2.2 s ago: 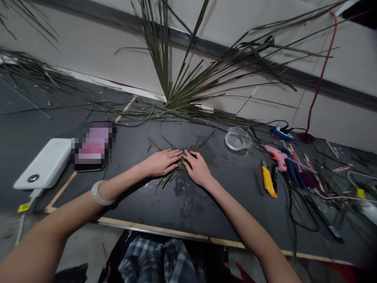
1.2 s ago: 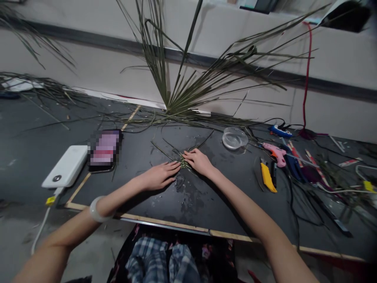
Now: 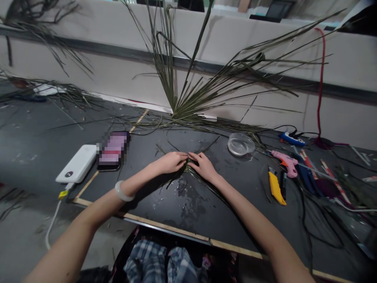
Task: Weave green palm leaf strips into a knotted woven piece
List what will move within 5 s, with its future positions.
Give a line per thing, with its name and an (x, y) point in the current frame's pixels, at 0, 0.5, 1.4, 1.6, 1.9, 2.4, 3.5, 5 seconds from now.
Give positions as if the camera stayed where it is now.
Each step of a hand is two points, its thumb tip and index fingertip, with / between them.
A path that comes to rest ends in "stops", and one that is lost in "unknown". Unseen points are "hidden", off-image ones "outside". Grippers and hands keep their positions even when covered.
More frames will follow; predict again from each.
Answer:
right hand: (189, 164)/(188, 153) (197, 158)/(192, 158) (197, 161)/(191, 160) (195, 160)/(193, 160) (194, 157)/(193, 158) (192, 156)/(191, 159) (193, 162)/(188, 159) (189, 156)/(183, 154)

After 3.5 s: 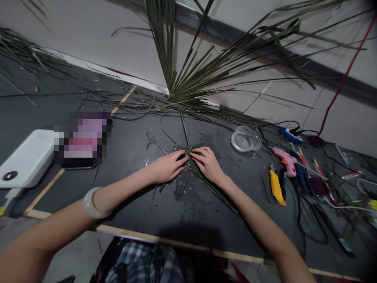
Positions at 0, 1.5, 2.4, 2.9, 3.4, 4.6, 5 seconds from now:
woven green palm leaf piece: (186, 163) (185, 163) (182, 162) (178, 164) (192, 149) (198, 160) (198, 159)
left hand: (183, 167)/(189, 158) (183, 168)/(188, 159) (182, 168)/(178, 159) (177, 149)/(174, 145) (171, 164)/(173, 150) (196, 172)/(200, 163) (196, 171)/(202, 162)
right hand: (193, 158)/(187, 155) (188, 151)/(181, 148) (185, 156)/(182, 157) (183, 157)/(185, 155) (205, 143)/(208, 141) (207, 160)/(205, 160) (207, 161)/(201, 155)

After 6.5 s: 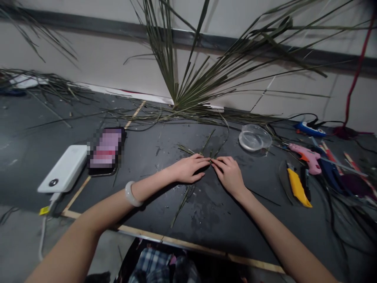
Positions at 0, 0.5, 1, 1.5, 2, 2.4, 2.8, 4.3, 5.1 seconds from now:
right hand: (213, 165)/(210, 161) (215, 163)/(213, 157) (215, 163)/(212, 155) (215, 164)/(211, 158) (216, 164)/(215, 157) (216, 154)/(215, 151) (219, 154)/(213, 150) (216, 151)/(215, 146) (217, 161)/(211, 156)

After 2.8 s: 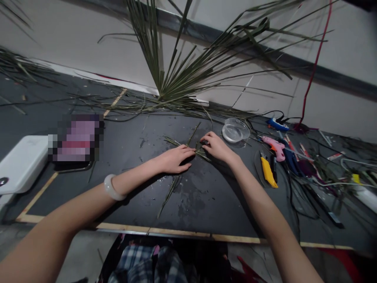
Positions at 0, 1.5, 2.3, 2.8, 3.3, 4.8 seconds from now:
right hand: (204, 146)/(198, 142) (200, 142)/(200, 138) (202, 152)/(196, 148) (204, 152)/(203, 153) (201, 156)/(197, 155) (203, 157)/(196, 153)

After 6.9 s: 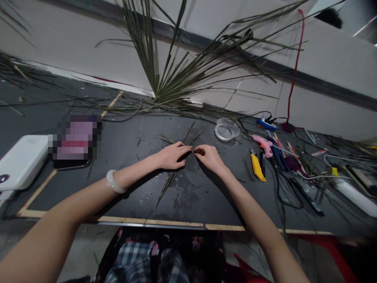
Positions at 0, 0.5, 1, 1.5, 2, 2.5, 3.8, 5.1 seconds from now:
right hand: (197, 154)/(192, 152) (198, 156)/(193, 153) (196, 155)/(192, 152) (198, 153)/(190, 152) (198, 154)/(195, 155) (198, 164)/(196, 156) (202, 157)/(200, 159) (196, 152)/(195, 154)

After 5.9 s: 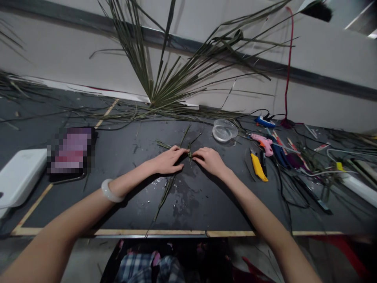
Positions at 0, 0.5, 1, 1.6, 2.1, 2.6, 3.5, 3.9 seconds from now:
right hand: (194, 158)/(192, 157) (196, 158)/(194, 159) (195, 158)/(194, 159) (197, 159)/(195, 160) (202, 159)/(197, 160) (196, 157)/(196, 158) stops

